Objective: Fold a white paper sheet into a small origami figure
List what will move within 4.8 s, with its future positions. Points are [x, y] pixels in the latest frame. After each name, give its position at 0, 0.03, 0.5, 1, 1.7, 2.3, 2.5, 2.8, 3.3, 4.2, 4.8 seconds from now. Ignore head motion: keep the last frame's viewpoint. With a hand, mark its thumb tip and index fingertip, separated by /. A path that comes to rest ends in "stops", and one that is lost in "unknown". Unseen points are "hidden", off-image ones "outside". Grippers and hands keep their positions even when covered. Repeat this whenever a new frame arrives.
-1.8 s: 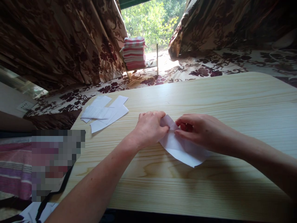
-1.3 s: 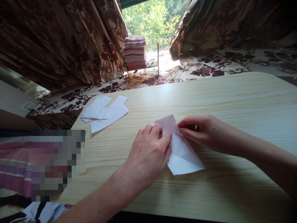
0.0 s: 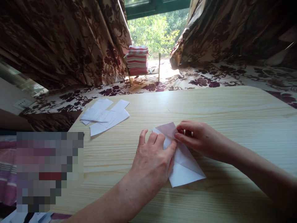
creased white paper sheet: [179, 156] [179, 156] [179, 158] [195, 150] [190, 153] [182, 144] [182, 143] [182, 145] [182, 137] [187, 142] [184, 145]
left hand: [172, 153]/[177, 143] [172, 153]/[177, 143] [170, 157]/[176, 153] [141, 158]/[156, 137] [175, 148]/[182, 146] [176, 144]/[181, 141] [175, 142]/[179, 140] [176, 143]/[181, 141] [164, 128]/[170, 130] [177, 140]/[178, 142] [176, 143]/[178, 139]
right hand: [177, 134]/[180, 141] [176, 134]/[181, 141] [182, 134]/[182, 143] [185, 129]/[193, 142] [184, 129]/[189, 137] [187, 132]/[190, 137] [185, 131]/[189, 136] [185, 132]/[188, 138] [187, 128]/[192, 134] [188, 128]/[191, 135] [188, 134]/[190, 139]

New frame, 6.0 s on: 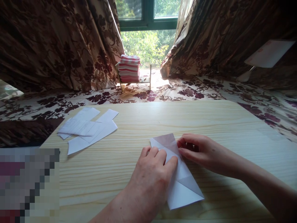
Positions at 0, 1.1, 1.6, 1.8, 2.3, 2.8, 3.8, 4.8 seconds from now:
creased white paper sheet: [177, 172] [175, 166] [171, 166] [170, 168] [168, 169] [169, 169] [171, 172] [175, 176]
left hand: [169, 169]/[176, 165] [161, 139]/[166, 143] [160, 138]/[163, 143] [161, 139]/[164, 144] [162, 141]/[164, 146] [161, 143]/[163, 152] [170, 142]/[165, 153] [167, 173]/[169, 172]
right hand: [180, 150]/[180, 154] [180, 148]/[179, 148] [182, 163]/[172, 160] [181, 165]/[169, 161] [180, 165]/[164, 154] [180, 165]/[165, 153] [182, 162]/[175, 158] [178, 149]/[173, 150]

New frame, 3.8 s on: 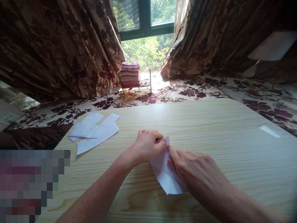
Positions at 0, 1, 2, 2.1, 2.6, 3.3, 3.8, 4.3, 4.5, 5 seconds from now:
left hand: [164, 141]/[160, 151] [161, 169]/[164, 169] [157, 166]/[162, 159] [157, 166]/[162, 159] [157, 166]/[162, 159] [154, 167]/[158, 157] [156, 168]/[160, 157] [154, 166]/[159, 155] [154, 166]/[159, 154] [155, 167]/[160, 151]
right hand: [177, 159]/[171, 156] [173, 148]/[169, 149] [171, 156]/[167, 155] [172, 156]/[166, 155] [169, 158]/[167, 158] [164, 150]/[172, 159] [167, 153]/[174, 159] [167, 153]/[163, 155] [167, 153]/[163, 156] [169, 155]/[167, 158]

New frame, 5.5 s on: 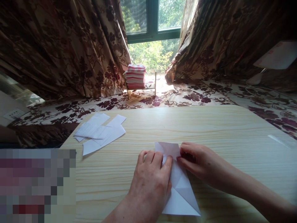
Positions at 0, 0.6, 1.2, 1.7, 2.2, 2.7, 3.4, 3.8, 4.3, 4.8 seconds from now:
left hand: [165, 171]/[171, 159] [171, 171]/[176, 168] [159, 163]/[168, 160] [149, 154]/[153, 153] [151, 156]/[153, 161] [152, 157]/[155, 158] [178, 187]/[179, 185] [180, 183]/[178, 179] [173, 175]/[175, 174] [171, 174]/[172, 167]

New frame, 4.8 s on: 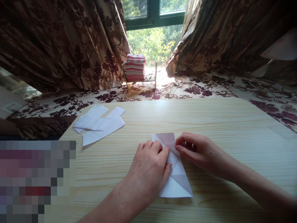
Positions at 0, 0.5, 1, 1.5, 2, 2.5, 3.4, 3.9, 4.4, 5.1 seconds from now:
creased white paper sheet: [174, 166] [173, 168] [173, 167] [173, 168] [173, 166] [176, 147] [179, 152] [175, 155] [179, 155] [179, 157]
left hand: [169, 162]/[170, 156] [168, 163]/[167, 155] [167, 164]/[166, 153] [167, 164]/[168, 151] [166, 162]/[170, 156] [167, 126]/[168, 131] [182, 136]/[182, 136] [180, 138]/[181, 142] [181, 141]/[182, 145] [180, 142]/[182, 146]
right hand: [177, 147]/[179, 152] [174, 150]/[170, 151] [176, 150]/[174, 154] [177, 152]/[176, 156] [178, 147]/[182, 154] [178, 138]/[174, 139] [186, 131]/[184, 131] [188, 129]/[187, 131] [188, 131]/[188, 128] [190, 130]/[189, 133]

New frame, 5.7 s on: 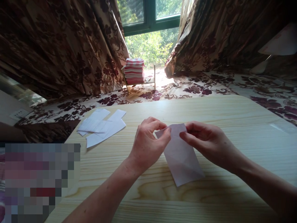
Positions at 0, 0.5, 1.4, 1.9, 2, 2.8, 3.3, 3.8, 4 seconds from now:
creased white paper sheet: [180, 155] [188, 158] [181, 150] [183, 151] [183, 151] [185, 154] [188, 156] stops
left hand: [169, 130]/[171, 134] [173, 133]/[176, 138] [169, 131]/[171, 135] [172, 131]/[173, 134] [173, 132]/[173, 134] [172, 132]/[173, 133] [174, 135]/[179, 135] [172, 135]/[178, 136] [170, 135]/[178, 137]
right hand: [180, 134]/[181, 139] [179, 135]/[180, 139] [177, 140]/[180, 146] [178, 139]/[180, 141] [179, 138]/[180, 141] [178, 137]/[181, 144] [178, 135]/[178, 143] [179, 136]/[180, 145] [180, 136]/[180, 145]

